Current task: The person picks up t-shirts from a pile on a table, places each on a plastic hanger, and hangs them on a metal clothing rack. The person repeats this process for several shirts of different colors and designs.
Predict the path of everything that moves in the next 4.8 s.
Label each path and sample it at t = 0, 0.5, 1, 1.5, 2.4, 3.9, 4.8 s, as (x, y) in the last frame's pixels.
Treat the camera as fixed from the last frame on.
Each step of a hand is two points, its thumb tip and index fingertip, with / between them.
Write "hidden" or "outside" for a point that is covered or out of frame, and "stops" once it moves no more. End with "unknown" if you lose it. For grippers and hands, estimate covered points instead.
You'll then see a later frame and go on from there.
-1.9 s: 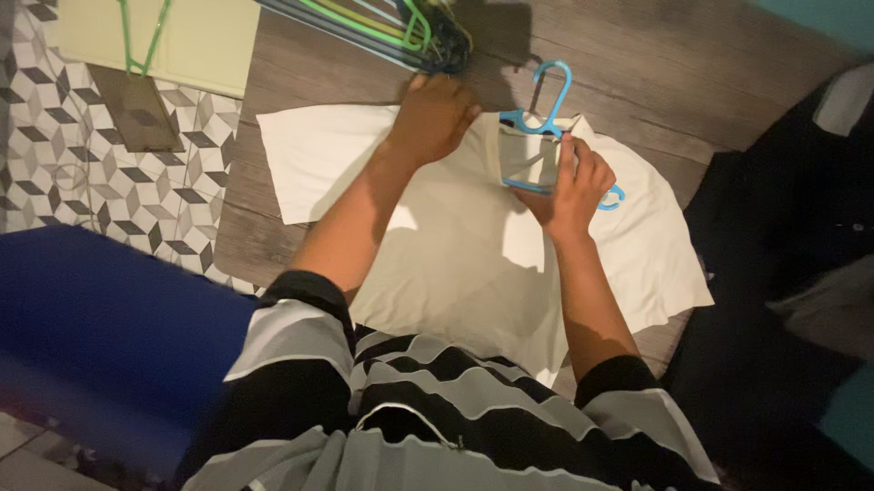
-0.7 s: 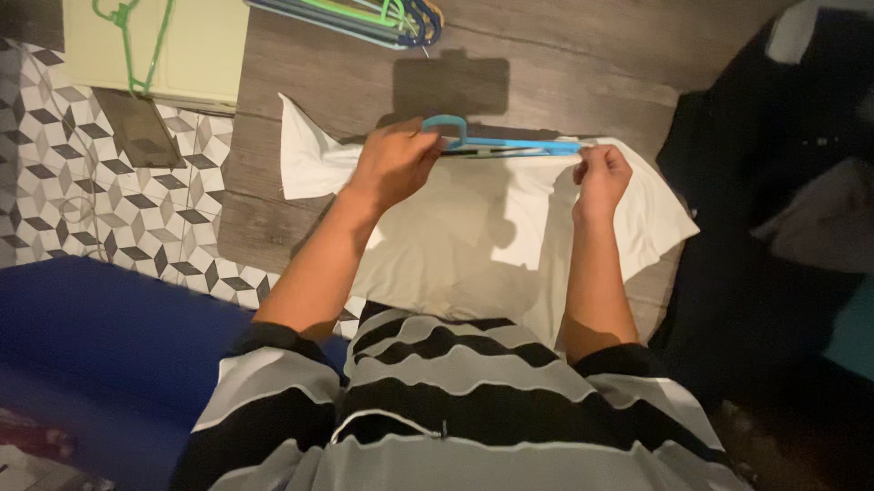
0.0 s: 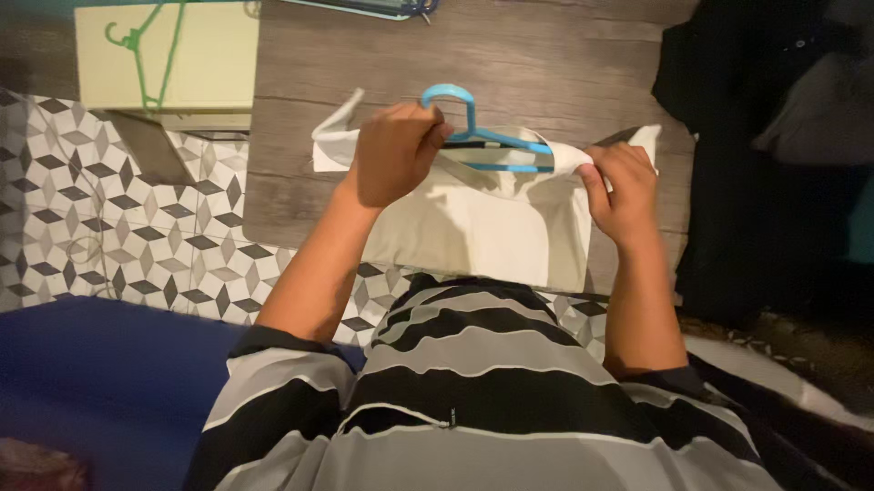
white t-shirt: (485, 211) (448, 329) (460, 392) (436, 409) (410, 418) outside outside
light blue plastic hanger: (474, 136) (446, 292) (469, 359) (445, 347) (434, 363) outside outside
left hand: (451, 128)/(438, 129) (421, 307)/(407, 287) (360, 349)/(342, 340) (335, 352)/(310, 332) (320, 369)/(300, 350) outside outside
right hand: (577, 162)/(582, 157) (510, 295)/(515, 292) (544, 370)/(547, 365) (568, 388)/(580, 387) (524, 389)/(534, 383) outside outside

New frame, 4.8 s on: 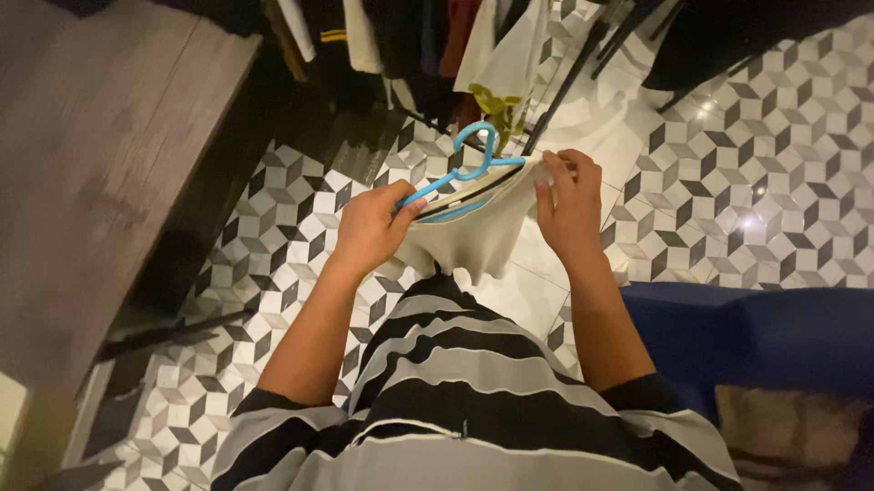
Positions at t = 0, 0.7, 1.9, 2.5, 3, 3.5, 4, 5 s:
white t-shirt: (475, 232) (571, 53) (573, 2) (567, 1) outside (535, 54) (546, 36) (546, 36)
light blue plastic hanger: (471, 173) (546, 85) outside outside outside outside outside hidden
left hand: (424, 201)/(412, 201) (519, 148)/(510, 145) (575, 62)/(561, 49) (548, 80)/(537, 82) (553, 73)/(543, 64) (493, 149)/(482, 139) (484, 115)/(472, 116) (282, 181)/(283, 167)
right hand: (538, 183)/(546, 153) (530, 122)/(540, 94) outside outside outside outside outside/(558, 3) (255, 172)/(250, 175)

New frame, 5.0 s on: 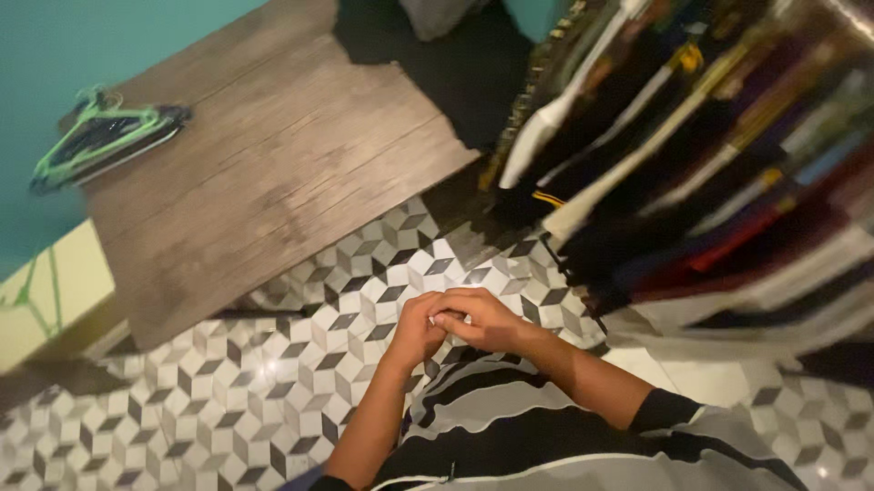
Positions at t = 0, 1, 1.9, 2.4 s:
crumpled gray garment: (437, 14) (437, 14) outside outside
left hand: (446, 321)/(455, 310) (358, 210)/(332, 192) (334, 180)/(316, 184) (347, 187)/(333, 195)
right hand: (439, 321)/(433, 317) (465, 93)/(474, 73) (417, 10)/outside outside

